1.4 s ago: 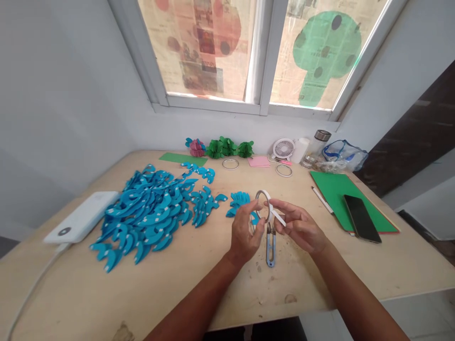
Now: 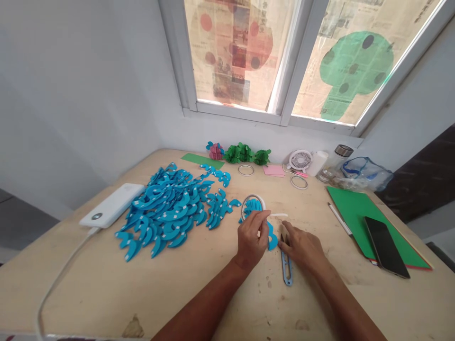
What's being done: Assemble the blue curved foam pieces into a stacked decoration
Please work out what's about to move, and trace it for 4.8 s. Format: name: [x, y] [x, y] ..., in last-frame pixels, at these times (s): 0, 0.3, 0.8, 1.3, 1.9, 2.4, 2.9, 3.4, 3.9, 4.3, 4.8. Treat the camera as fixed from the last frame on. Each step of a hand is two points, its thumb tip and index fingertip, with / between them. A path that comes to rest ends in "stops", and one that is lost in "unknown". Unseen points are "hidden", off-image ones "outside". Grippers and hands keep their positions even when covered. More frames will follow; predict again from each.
white tape roll: [253, 208] [253, 209] [255, 208] [288, 216] [289, 222] [295, 223] stops
blue-handled thread snips: [286, 263] [292, 258] [308, 242] [318, 232] [319, 220] [321, 222] stops
left hand: [265, 221]/[272, 214] [265, 222]/[272, 214] [266, 219]/[270, 212] [297, 216]/[296, 208] [294, 215]/[294, 211] [298, 222]/[299, 217] [298, 224]/[300, 223] [296, 224]/[299, 224] [294, 221]/[296, 221] [297, 224]/[298, 222] [297, 225]/[298, 222]
right hand: [282, 241]/[283, 225] [284, 242]/[283, 224] [301, 227]/[300, 234] [311, 217]/[304, 213] [309, 221]/[301, 216] [309, 222]/[300, 224] [310, 222]/[302, 227] [311, 222]/[304, 230] [307, 222]/[302, 228] stops

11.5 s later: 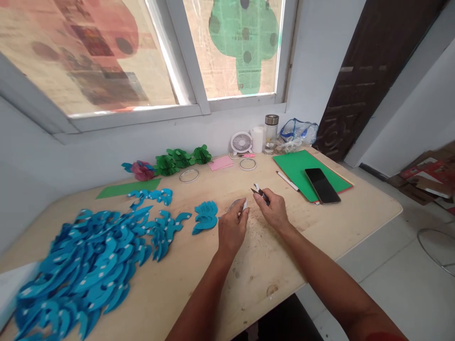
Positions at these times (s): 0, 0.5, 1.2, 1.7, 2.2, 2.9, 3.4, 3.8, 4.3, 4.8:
white tape roll: [238, 208] [246, 200] stops
blue-handled thread snips: [262, 195] [267, 194] [245, 210] [243, 212] [242, 214] [241, 215] [240, 217] [239, 217] [238, 219] [238, 221]
small piece of white tape: [256, 187] [258, 187] [240, 204] [237, 207] [235, 208] [235, 211] [232, 211] [229, 212] stops
left hand: [246, 210]/[248, 200] [259, 204]/[261, 196] [230, 215]/[232, 211] [233, 216]/[235, 211] [232, 214]/[234, 211] [233, 215]/[234, 216] [222, 214]/[217, 207] stops
right hand: [255, 196]/[258, 203] [257, 194]/[259, 201] [242, 213]/[247, 210] [241, 216]/[245, 213] [240, 217]/[242, 214] [239, 219]/[241, 215] [238, 220]/[241, 219] [238, 222]/[242, 221] stops

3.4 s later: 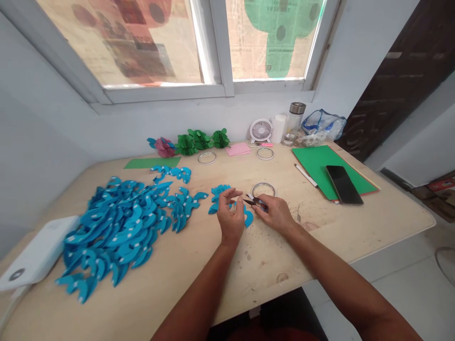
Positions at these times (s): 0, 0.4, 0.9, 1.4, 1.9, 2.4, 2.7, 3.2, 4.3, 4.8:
blue-handled thread snips: [259, 204] [256, 204] [256, 206] [256, 208] [256, 209] [269, 197] [273, 196] [269, 207] stops
blue curved foam piece: [248, 217] [248, 217] [248, 217] [248, 217] [248, 217] [248, 217] [248, 217] [248, 217] [248, 217] [238, 210]
small piece of white tape: [249, 197] [246, 198] [246, 199] [245, 199] [241, 192] [241, 195] [240, 195] [246, 198] [231, 193] [228, 192]
left hand: [240, 198]/[236, 191] [241, 199]/[234, 189] [243, 198]/[234, 191] [243, 200]/[232, 190] [241, 197]/[227, 185] [241, 197]/[227, 186] [240, 198]/[226, 186] [246, 200]/[235, 186] [227, 196]/[219, 186] [222, 195]/[215, 186]
right hand: [254, 207]/[257, 207] [254, 209]/[257, 209] [254, 210]/[258, 211] [253, 212]/[257, 211] [254, 214]/[256, 211] [265, 200]/[267, 196] [272, 198]/[273, 194] [258, 203]/[255, 203] [250, 215]/[245, 209] [248, 218]/[242, 216]

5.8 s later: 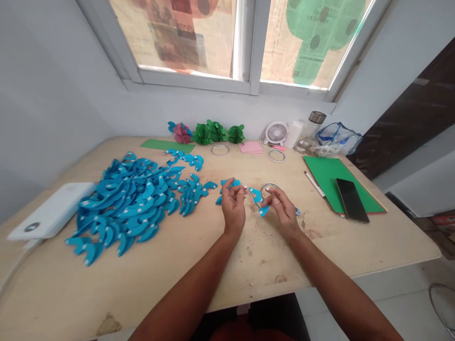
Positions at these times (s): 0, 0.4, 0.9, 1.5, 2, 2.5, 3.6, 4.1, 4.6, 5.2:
blue curved foam piece: [259, 202] [255, 205] [256, 209] [258, 215] [261, 206] [258, 209] [260, 207] [260, 210] [260, 211] [260, 202]
small piece of white tape: [245, 188] [247, 184] [249, 190] [256, 192] hidden hidden [262, 197] stops
left hand: [243, 190]/[235, 179] [243, 188]/[237, 178] [242, 188]/[240, 180] [254, 194]/[244, 180] [261, 198]/[248, 182] [258, 197]/[244, 181] [259, 204]/[254, 181] [260, 206]/[253, 180] stops
right hand: [274, 200]/[267, 192] [265, 210]/[256, 199] [264, 214]/[256, 201] [260, 207]/[263, 191] [265, 201]/[270, 187] [263, 203]/[265, 191] [265, 204]/[265, 208] stops

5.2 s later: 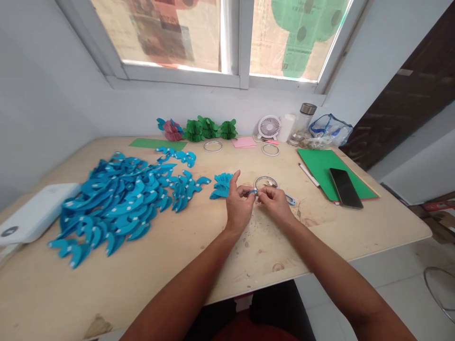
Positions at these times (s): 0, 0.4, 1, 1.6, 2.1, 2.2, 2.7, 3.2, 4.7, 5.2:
blue curved foam piece: [255, 193] [255, 194] [251, 205] [253, 206] [255, 206] [255, 206] [255, 205] [256, 201] [247, 196] [253, 198]
left hand: [255, 194]/[242, 171] [255, 193]/[245, 172] [254, 192]/[238, 174] [257, 193]/[238, 176] [258, 194]/[240, 176] [258, 194]/[240, 177] [257, 194]/[241, 176] [259, 194]/[246, 175] [245, 190]/[235, 174] [251, 189]/[240, 174]
right hand: [258, 193]/[257, 199] [258, 193]/[257, 200] [260, 193]/[257, 198] [259, 191]/[259, 198] [258, 193]/[260, 198] [259, 192]/[261, 198] [259, 191]/[260, 198] [264, 188]/[261, 190] [256, 196]/[256, 198] [258, 195]/[257, 197]

